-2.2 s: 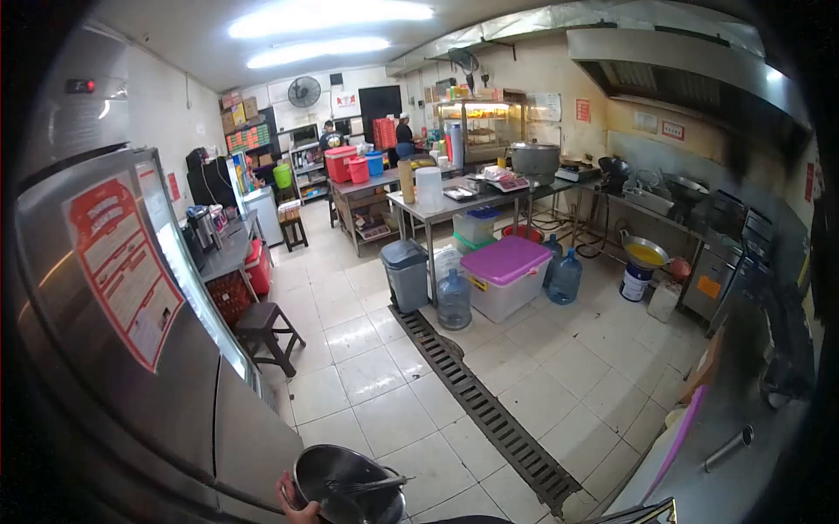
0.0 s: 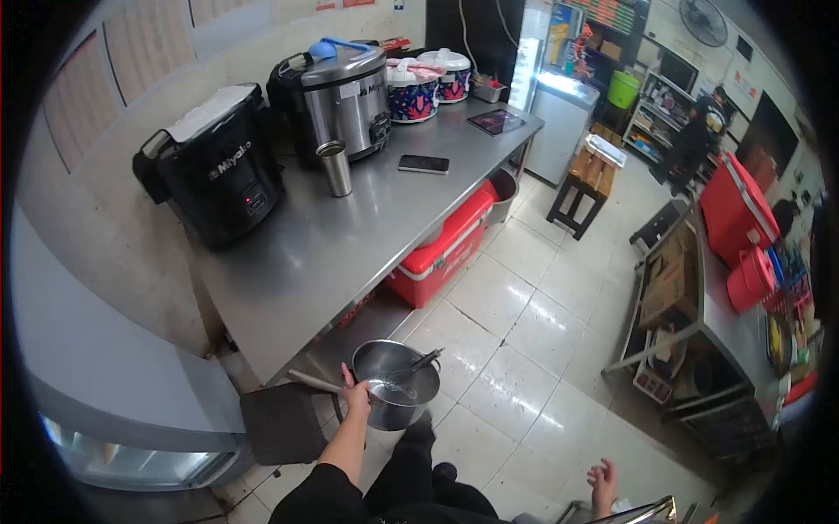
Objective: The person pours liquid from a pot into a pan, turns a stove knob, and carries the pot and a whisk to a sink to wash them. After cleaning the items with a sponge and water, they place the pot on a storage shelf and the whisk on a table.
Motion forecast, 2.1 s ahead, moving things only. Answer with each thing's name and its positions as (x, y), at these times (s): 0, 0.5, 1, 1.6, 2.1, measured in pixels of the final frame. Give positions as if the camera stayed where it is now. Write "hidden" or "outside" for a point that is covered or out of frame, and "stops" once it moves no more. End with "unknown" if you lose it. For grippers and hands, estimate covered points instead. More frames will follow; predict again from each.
steel pot: (395, 384) (388, 345) (384, 314) stops
metal whisk: (406, 375) (400, 339) (394, 309) stops

